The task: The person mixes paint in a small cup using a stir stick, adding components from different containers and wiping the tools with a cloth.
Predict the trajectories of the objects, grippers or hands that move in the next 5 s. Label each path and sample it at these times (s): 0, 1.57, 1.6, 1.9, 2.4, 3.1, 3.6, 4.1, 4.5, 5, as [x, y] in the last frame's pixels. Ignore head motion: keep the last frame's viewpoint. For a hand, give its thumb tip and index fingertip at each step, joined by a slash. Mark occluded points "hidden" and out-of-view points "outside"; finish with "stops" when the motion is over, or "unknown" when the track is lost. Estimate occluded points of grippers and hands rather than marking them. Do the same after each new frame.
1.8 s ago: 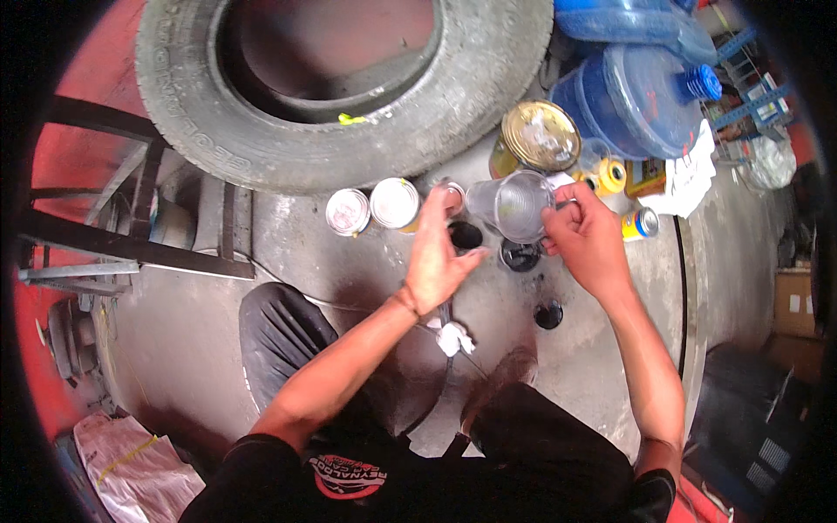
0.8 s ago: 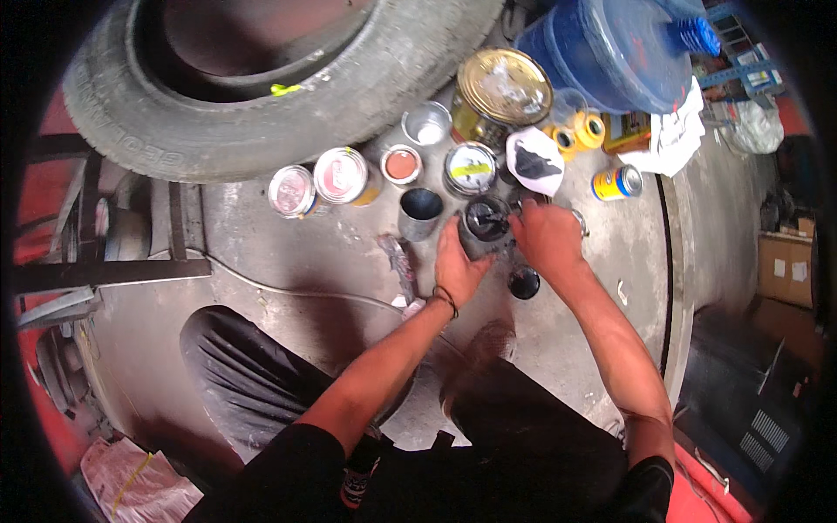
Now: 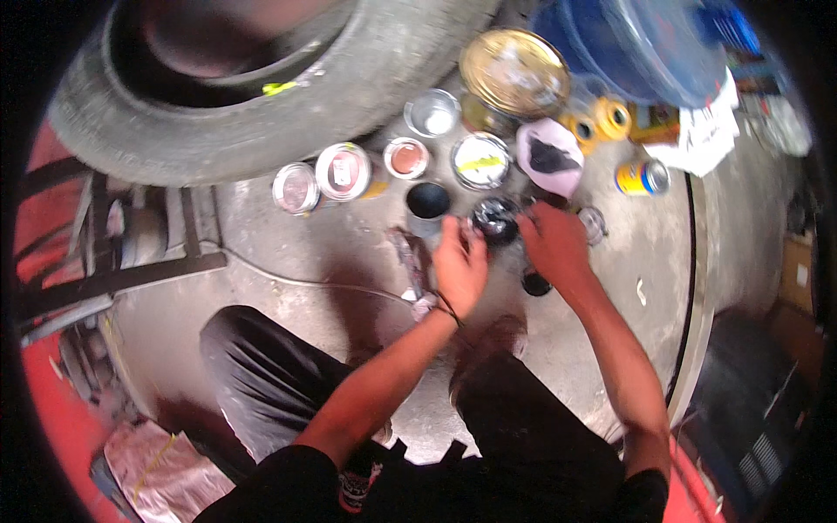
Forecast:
mixing cup of black paint: [494, 220] hidden outside outside hidden hidden hidden hidden hidden hidden
flat metal stir stick: [507, 216] outside outside outside outside hidden hidden hidden hidden hidden
left hand: [473, 232]/[467, 231] outside outside outside outside unknown

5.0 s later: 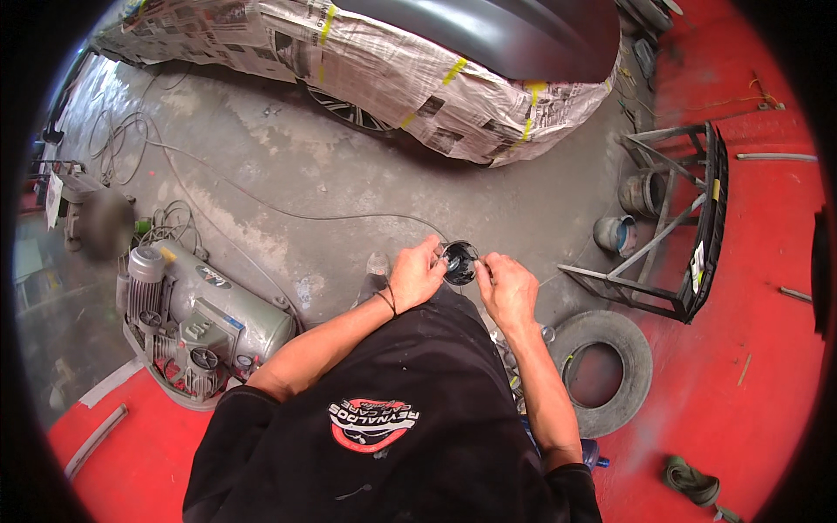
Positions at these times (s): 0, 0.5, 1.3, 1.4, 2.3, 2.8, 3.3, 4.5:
mixing cup of black paint: [458, 263] [462, 261] [459, 257] [460, 258] [452, 240] [442, 247] [441, 246] [436, 255]
flat metal stir stick: [471, 260] [475, 260] [472, 254] [474, 263] [487, 256] [469, 263] [455, 242] [446, 260]
left hand: [442, 259]/[435, 255] [446, 257]/[440, 254] [441, 252]/[436, 249] [443, 253]/[437, 249] [435, 239]/[430, 232] [427, 246]/[420, 238] [423, 244]/[417, 237] [420, 251]/[414, 248]
right hand: [472, 270]/[481, 269] [483, 265]/[489, 265] [477, 268]/[484, 265] [481, 273]/[486, 269] [520, 282]/[517, 284] [502, 275]/[499, 278] [463, 253]/[467, 249] [452, 266]/[462, 269]

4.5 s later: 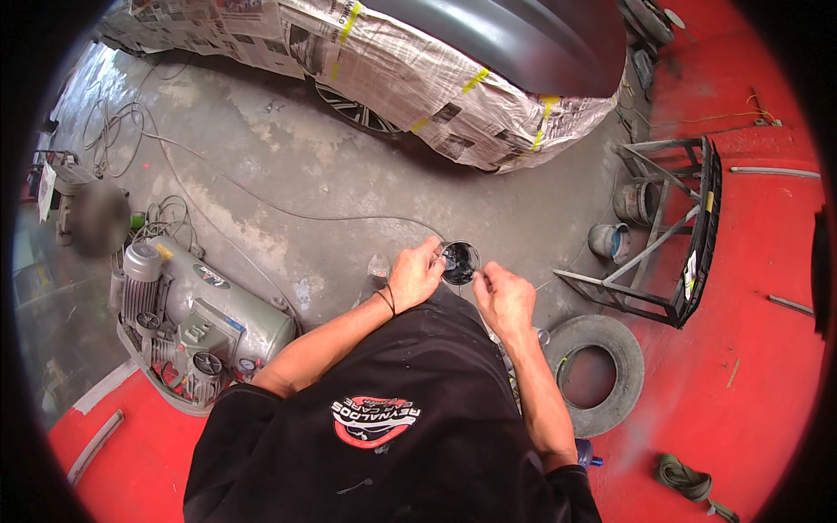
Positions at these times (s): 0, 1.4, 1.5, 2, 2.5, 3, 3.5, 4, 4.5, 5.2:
mixing cup of black paint: [458, 263] [464, 263] [464, 264] [465, 252] [472, 253] [469, 264] [494, 283] [540, 320] [521, 392] [503, 406]
flat metal stir stick: [471, 268] [473, 272] [472, 273] [499, 270] [496, 263] [476, 279] [504, 296] hidden hidden hidden
left hand: [442, 258]/[436, 255] [447, 257]/[442, 255] [448, 258]/[442, 255] [448, 250]/[445, 246] [454, 251]/[449, 246] [459, 265]/[454, 260] [483, 276]/[480, 265] [529, 314]/[526, 311] [522, 379]/[523, 375] [506, 396]/[508, 392]
right hand: [477, 275]/[486, 277] [480, 278]/[486, 279] [480, 279]/[486, 280] [527, 288]/[525, 288] [526, 287]/[525, 287] [483, 291]/[487, 290] [508, 305]/[514, 307] [552, 345]/[552, 349] [520, 405]/[517, 410] [505, 414]/[500, 416]

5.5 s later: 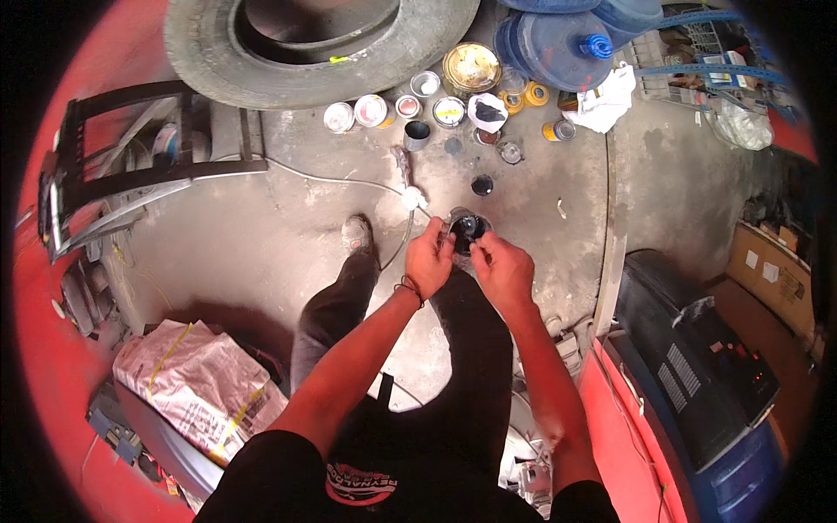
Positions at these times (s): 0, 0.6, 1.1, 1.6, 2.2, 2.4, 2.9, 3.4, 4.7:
mixing cup of black paint: [468, 234] [463, 150] [463, 137] stops
flat metal stir stick: hidden hidden [469, 147] [473, 151] [476, 156] [469, 158] [481, 167] [541, 199] [525, 139]
left hand: [449, 236]/[441, 235] [455, 152]/[450, 154] [456, 141]/[451, 141] [453, 140]/[450, 141] [455, 140]/[452, 142] [455, 139]/[452, 141] [450, 139]/[450, 142] [518, 172]/[531, 153] [402, 192]/[397, 189]
right hand: [472, 246]/[481, 247] [472, 158]/[479, 156] [484, 154]/[487, 152] [495, 163]/[495, 162] [502, 178]/[502, 178] [488, 180]/[489, 178] [496, 197]/[498, 194] [534, 230]/[534, 230] [521, 161]/[525, 158]

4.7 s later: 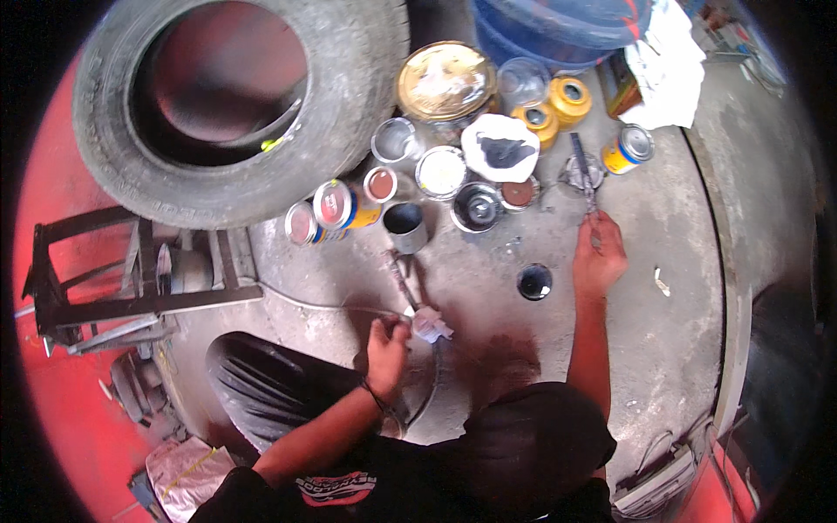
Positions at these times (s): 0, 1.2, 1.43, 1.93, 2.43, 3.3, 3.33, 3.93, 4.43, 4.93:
mixing cup of black paint: [476, 208] [476, 208] [476, 208] [476, 208] [476, 208] [467, 214] [461, 213] [432, 210] [451, 215] [445, 221]
flat metal stir stick: [585, 177] [536, 162] [536, 162] [536, 162] [536, 162] [536, 162] [536, 162] hidden hidden hidden
spray gun with metal cup: [403, 255] [407, 276] [410, 266] [429, 258] [410, 269] [407, 298] [408, 298] [439, 241] [462, 231] [461, 233]
paint-stained white strainer cloth: [501, 148] [503, 141] [504, 144] [445, 208] [386, 261] [409, 260] [410, 258] [470, 221] [498, 219] [496, 222]
left hand: [411, 319]/[407, 312] [406, 300]/[401, 288] [410, 296]/[405, 283] [425, 288]/[418, 283] [422, 287]/[416, 279] [404, 289]/[403, 276] [404, 288]/[403, 275] [446, 265]/[433, 259] [463, 261]/[446, 254] [462, 264]/[446, 253]
right hand: [590, 223]/[595, 216] [544, 180]/[539, 163] [553, 186]/[547, 169] [516, 252]/[501, 229] [465, 282]/[437, 260] [493, 194]/[498, 190] [490, 193]/[496, 188] [495, 177]/[487, 148] [514, 185]/[507, 165] [506, 189]/[501, 171]

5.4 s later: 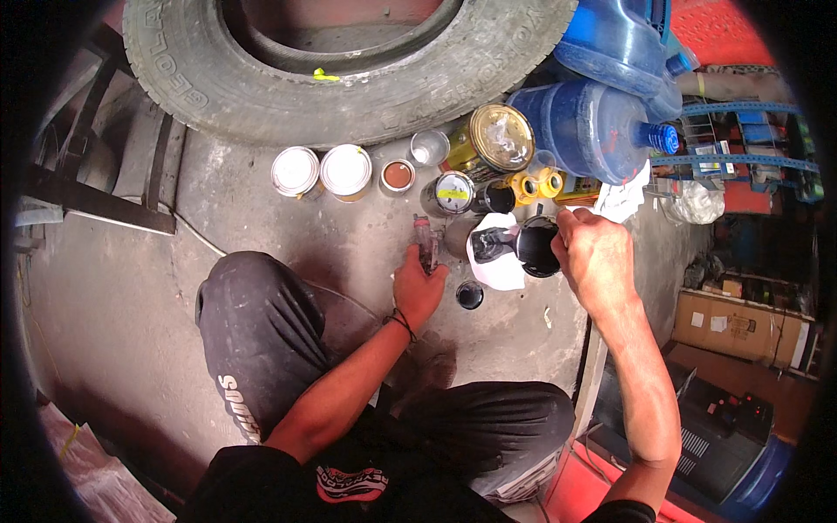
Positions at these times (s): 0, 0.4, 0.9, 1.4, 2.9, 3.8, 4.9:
mixing cup of black paint: [540, 247] [539, 253] [538, 253] [534, 253] [539, 246] [586, 243] [497, 244]
spray gun with metal cup: [439, 242] [441, 242] [441, 242] [444, 243] [454, 243] [448, 239] [376, 236]
paint-stained white strainer cloth: [496, 250] [499, 252] [499, 252] [500, 252] [512, 248] [508, 243] [420, 235]
left hand: [440, 267]/[423, 254] [442, 267]/[425, 255] [444, 269]/[425, 253] [445, 269]/[426, 253] [450, 271]/[429, 252] [442, 264]/[420, 247] [392, 259]/[388, 243]
right hand: [560, 242]/[566, 233] [559, 245]/[565, 236] [556, 246]/[561, 235] [557, 242]/[558, 234] [558, 225]/[556, 222] [623, 216]/[616, 202] [515, 245]/[516, 235]

